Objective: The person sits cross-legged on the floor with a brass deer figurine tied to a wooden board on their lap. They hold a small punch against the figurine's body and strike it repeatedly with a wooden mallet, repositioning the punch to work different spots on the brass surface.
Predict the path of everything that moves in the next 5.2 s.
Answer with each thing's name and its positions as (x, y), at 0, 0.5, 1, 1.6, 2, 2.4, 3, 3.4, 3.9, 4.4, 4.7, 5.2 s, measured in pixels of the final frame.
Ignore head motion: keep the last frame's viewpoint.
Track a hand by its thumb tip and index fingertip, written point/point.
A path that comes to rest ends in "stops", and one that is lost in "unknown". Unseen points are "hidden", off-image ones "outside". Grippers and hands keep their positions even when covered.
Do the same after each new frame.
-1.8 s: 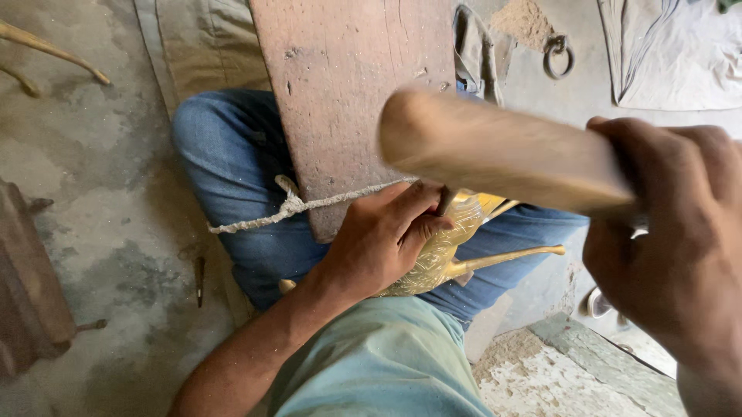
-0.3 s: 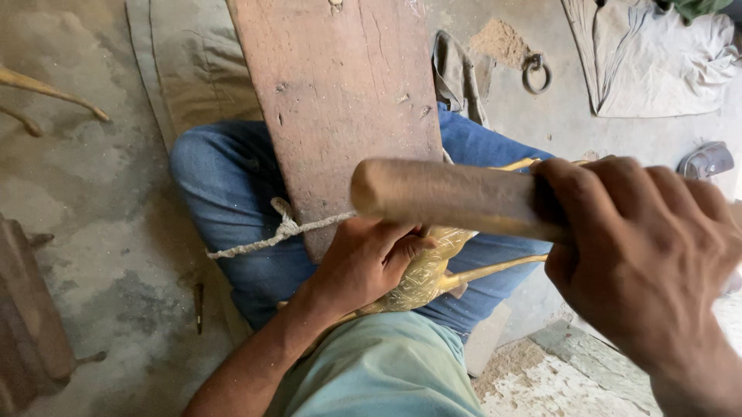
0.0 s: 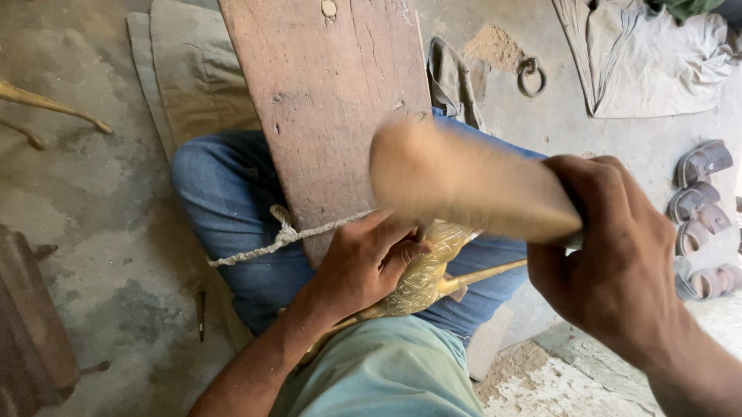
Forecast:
wooden mallet stick: (510, 195) (516, 211) (499, 202) (498, 203) (490, 203) (483, 202) (463, 199) (466, 205) (481, 210) (466, 217) (465, 214) (471, 226)
small metal punch: (417, 235) (419, 240) (417, 238) (413, 236) (410, 237) (403, 238) (397, 243) (395, 243) (393, 243) (390, 247) (389, 249) (348, 263)
left hand: (421, 249)/(422, 233) (422, 253)/(413, 233) (423, 253)/(422, 236) (421, 253)/(413, 237) (418, 251)/(406, 234) (416, 254)/(405, 240) (409, 254)/(404, 240) (406, 255)/(401, 241) (406, 254)/(399, 245) (404, 255)/(399, 249) (403, 256)/(398, 249) (391, 261)/(392, 248)
right hand: (536, 219)/(553, 159) (549, 216)/(531, 176) (548, 220)/(537, 172) (536, 205)/(518, 171) (532, 203)/(506, 175) (526, 213)/(509, 181) (506, 210)/(496, 148) (512, 216)/(493, 173) (504, 204)/(493, 170) (500, 224)/(479, 180) (491, 216)/(485, 181) (470, 205)/(457, 170)

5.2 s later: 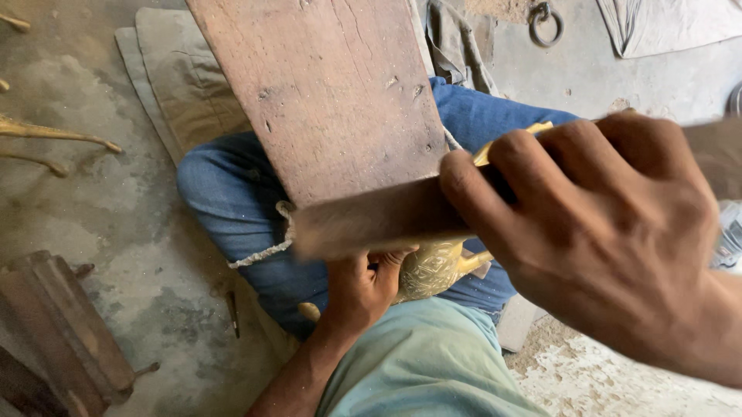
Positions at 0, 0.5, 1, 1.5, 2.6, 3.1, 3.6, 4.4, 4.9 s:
wooden mallet stick: (475, 203) (505, 209) (667, 192) (621, 205) (634, 116) (622, 129) (637, 138) (635, 140) (652, 118)
small metal punch: (358, 253) (318, 272) (280, 290) (345, 277) (503, 181) (505, 179) hidden hidden (512, 182)
left hand: (403, 245)/(403, 232) (398, 252)/(387, 237) (312, 287)/(285, 277) (376, 281)/(350, 264) (516, 197)/(502, 173) (514, 200)/(504, 169) (514, 199)/(506, 170) (512, 204)/(502, 169) (517, 205)/(512, 168)
right hand: (472, 179)/(450, 142) (552, 200)/(525, 167) (603, 219)/(631, 184) (608, 219)/(598, 189) (645, 143)/(678, 88) (656, 145)/(658, 104) (683, 143)/(678, 97) (678, 141)/(678, 102) (670, 125)/(690, 79)

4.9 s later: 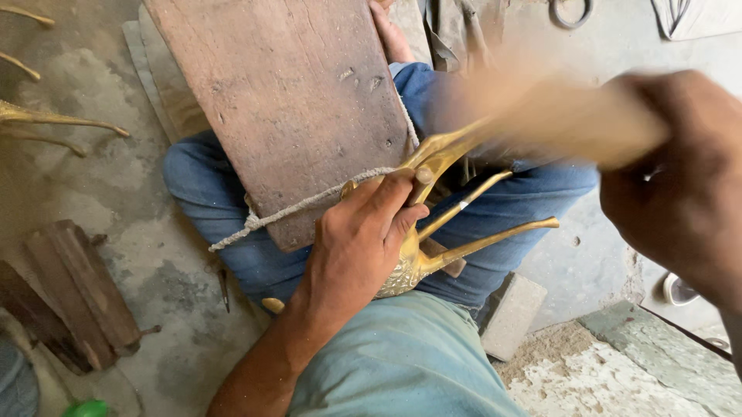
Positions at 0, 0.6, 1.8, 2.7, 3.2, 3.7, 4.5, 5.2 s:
wooden mallet stick: (580, 122) (567, 146) (584, 130) (595, 135) (604, 104) (589, 114) (553, 169) (621, 93)
small metal punch: (419, 188) hidden (412, 190) (405, 195) (402, 198) (401, 199) stops
left hand: (425, 212)/(417, 172) (424, 212)/(415, 172) (420, 214)/(410, 177) (416, 215)/(408, 177) (413, 218)/(405, 186) stops
right hand: (603, 131)/(619, 76) (628, 155)/(615, 103) (639, 149)/(630, 99) (616, 171)/(633, 109) (613, 159)/(636, 95) (611, 162)/(619, 99) (611, 176)/(602, 127) (602, 173)/(623, 104)

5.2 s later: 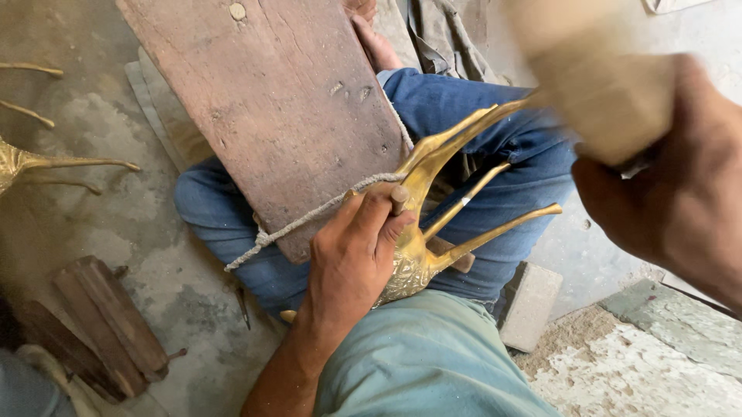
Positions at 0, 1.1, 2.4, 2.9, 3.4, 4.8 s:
wooden mallet stick: (597, 75) (553, 153) (575, 149) (587, 139) (595, 136) (551, 154)
right hand: (590, 153)/(600, 86) (596, 148)/(577, 104) (611, 155)/(603, 106) (620, 143)/(627, 96) (602, 156)/(599, 125) (601, 134)/(579, 118)

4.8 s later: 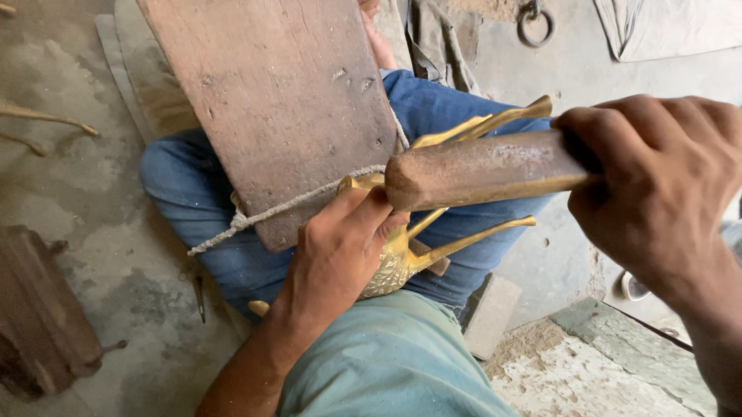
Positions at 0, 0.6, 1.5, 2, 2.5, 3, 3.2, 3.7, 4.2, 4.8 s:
wooden mallet stick: (545, 160) (564, 141) (537, 162) (551, 137) (584, 88) (594, 83) (553, 136) (554, 145) (548, 154) (554, 131)
left hand: (403, 216)/(401, 189) (402, 215)/(397, 183) (402, 215)/(393, 190) (395, 212)/(390, 183) (392, 211)/(388, 184) (393, 209)/(387, 182) stops
right hand: (591, 146)/(576, 128) (579, 137)/(586, 112) (586, 145)/(559, 126) (586, 145)/(571, 99) (572, 144)/(596, 82) (566, 146)/(606, 90) (576, 153)/(583, 97) (569, 149)/(568, 98) (577, 152)/(564, 106) (558, 158)/(584, 94)

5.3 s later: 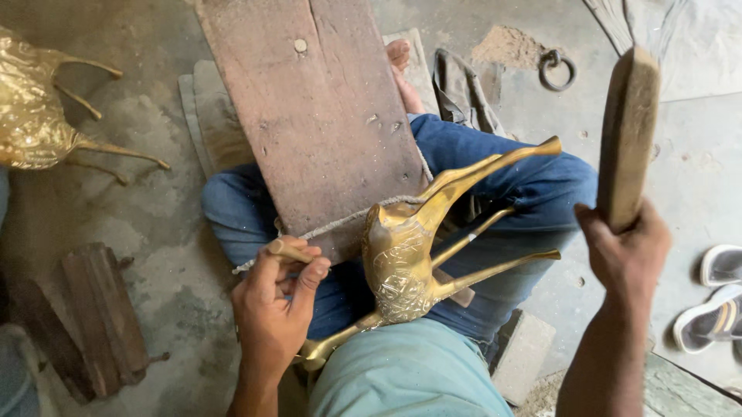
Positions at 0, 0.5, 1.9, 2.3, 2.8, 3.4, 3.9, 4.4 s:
wooden mallet stick: (626, 145) (633, 184) (483, 214) (478, 205) (484, 196) (479, 194) (483, 198) (478, 202)
small metal punch: (296, 254) (345, 249) hidden hidden (405, 234) (401, 239) (399, 240) hidden
left hand: (321, 259)/(303, 244) (364, 259)/(349, 243) (414, 251)/(406, 226) (414, 248)/(408, 223) (415, 246)/(407, 215) (413, 249)/(405, 221) (412, 250)/(406, 220) (409, 252)/(402, 231)
right hand: (581, 208)/(605, 212) (572, 221)/(576, 221) (526, 216)/(530, 187) (525, 201)/(523, 173) (546, 193)/(529, 164) (541, 195)/(530, 168) stops

